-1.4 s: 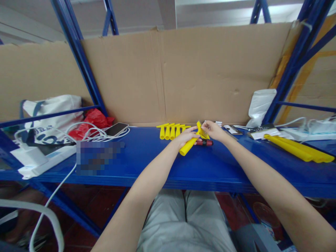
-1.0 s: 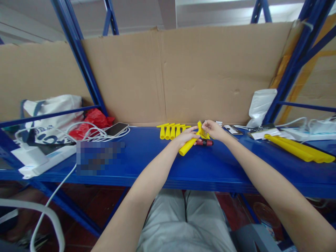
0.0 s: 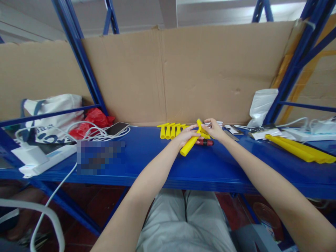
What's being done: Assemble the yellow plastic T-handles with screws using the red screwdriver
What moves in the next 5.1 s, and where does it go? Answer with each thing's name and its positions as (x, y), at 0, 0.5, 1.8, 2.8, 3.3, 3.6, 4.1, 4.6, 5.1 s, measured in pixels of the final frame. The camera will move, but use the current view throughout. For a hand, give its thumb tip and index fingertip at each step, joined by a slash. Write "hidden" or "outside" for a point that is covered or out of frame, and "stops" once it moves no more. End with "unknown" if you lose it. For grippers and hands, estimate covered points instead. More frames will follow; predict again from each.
yellow plastic T-handle: (193, 141) (187, 137) (189, 140) (188, 140) stops
red and black screwdriver: (203, 142) (199, 142) (218, 117) (216, 115) (215, 117) (213, 114) stops
left hand: (200, 135)/(200, 124) (191, 132)/(189, 124) (194, 135)/(194, 128) (192, 134)/(192, 127) (191, 134)/(189, 125) stops
right hand: (202, 125)/(204, 122) (204, 144)/(209, 144) (229, 105)/(235, 111) (225, 108)/(228, 108) (227, 107)/(227, 109) (226, 106)/(226, 111) (227, 107)/(227, 111) (226, 107)/(228, 112) (226, 108)/(225, 110)

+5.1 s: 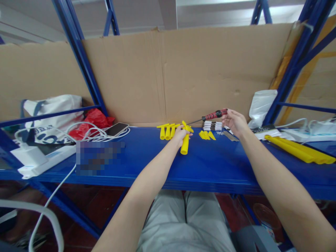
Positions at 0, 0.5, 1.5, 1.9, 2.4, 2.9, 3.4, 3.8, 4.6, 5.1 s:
right hand: (226, 108)/(225, 111) (226, 108)/(228, 114) (227, 107)/(226, 113) (225, 109)/(224, 112) (227, 107)/(227, 112) (227, 108)/(228, 113) (228, 107)/(225, 112) (227, 108)/(227, 115) (227, 113)/(227, 118) (226, 116)/(226, 119)

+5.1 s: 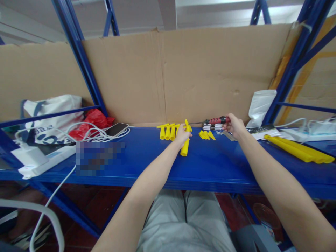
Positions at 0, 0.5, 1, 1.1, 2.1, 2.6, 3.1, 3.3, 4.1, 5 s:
yellow plastic T-handle: (186, 140) (183, 138) (182, 141) (181, 141) (180, 141) (181, 141) (181, 141) (181, 141) (181, 134) (177, 127)
red and black screwdriver: (215, 121) (213, 127) (203, 139) (202, 141) stops
black and white card sleeve: hidden hidden hidden hidden hidden (232, 127) (236, 116) (238, 110) (218, 108) (190, 124)
left hand: (189, 134)/(187, 124) (185, 130)/(181, 121) (183, 137)/(187, 129) (184, 137)/(187, 130) (184, 134)/(186, 128) (185, 134)/(186, 128) (184, 134)/(185, 128) (184, 134)/(185, 128) (182, 129)/(179, 122) (175, 123)/(171, 123)
right hand: (226, 116)/(226, 119) (223, 119)/(223, 121) (208, 134)/(213, 138) (207, 138)/(213, 141) unknown

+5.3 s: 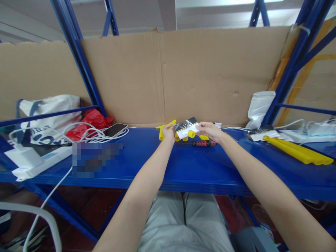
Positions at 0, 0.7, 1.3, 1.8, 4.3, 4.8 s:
yellow plastic T-handle: (178, 129) (195, 138) (197, 138) (195, 139) hidden hidden
black and white card sleeve: (186, 127) (191, 120) (187, 122) (184, 123) hidden hidden
left hand: (176, 124)/(173, 121) (187, 121)/(185, 119) (185, 123)/(184, 122) (181, 126)/(171, 121) (186, 129)/(182, 125) (187, 133)/(184, 126)
right hand: (194, 128)/(197, 128) (199, 122)/(199, 123) (198, 123)/(201, 121) (189, 128)/(194, 119) unknown

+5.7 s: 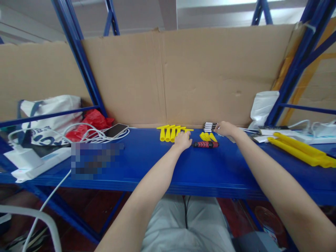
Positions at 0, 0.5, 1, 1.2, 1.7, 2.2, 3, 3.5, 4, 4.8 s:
yellow plastic T-handle: (187, 133) (189, 131) (204, 124) (210, 124) (205, 128) (188, 136) (186, 138) (185, 138) (186, 138) (188, 138)
thin metal blade: hidden hidden hidden hidden hidden hidden (232, 138) (229, 134) (227, 130) (200, 129)
left hand: (193, 140)/(192, 136) (186, 132)/(185, 127) (197, 128)/(197, 122) (201, 130)/(203, 124) (200, 139)/(198, 132) (194, 133)/(192, 131) (193, 135)/(190, 133) (193, 135)/(190, 133) (193, 135)/(189, 133) (196, 137)/(194, 134)
right hand: (216, 131)/(216, 132) (213, 131)/(212, 133) (219, 121)/(216, 124) (224, 119)/(221, 120) (214, 123)/(215, 120) (200, 131)/(198, 130) (226, 136)/(234, 137) unknown

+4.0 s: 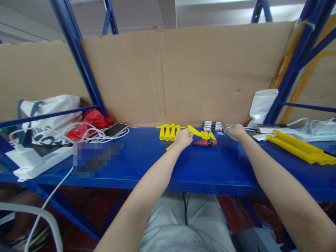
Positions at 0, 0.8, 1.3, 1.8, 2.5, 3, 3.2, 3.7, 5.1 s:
yellow plastic T-handle: (185, 137) (187, 137) (187, 137) (188, 137) (191, 138) (193, 138) (192, 138) (189, 138) (188, 138)
thin metal blade: (226, 129) (199, 128) (199, 128) (200, 128) (207, 131) (209, 133) (207, 132) (201, 134) (200, 132)
small yellow plastic clamp plate: (212, 136) hidden hidden hidden hidden hidden hidden (212, 134) (216, 124)
left hand: (192, 134)/(188, 132) (195, 135)/(193, 133) (195, 135)/(193, 132) (196, 135)/(199, 127) (201, 137)/(205, 132) (203, 138)/(208, 132) (201, 137)/(205, 131) (197, 136)/(200, 130) (196, 136)/(199, 130)
right hand: (224, 129)/(225, 130) (201, 132)/(203, 133) (202, 130)/(204, 133) (201, 129)/(204, 134) (204, 129)/(204, 130) (205, 130)/(206, 131) (206, 127)/(205, 130) (210, 137)/(214, 139) (216, 121)/(215, 122)

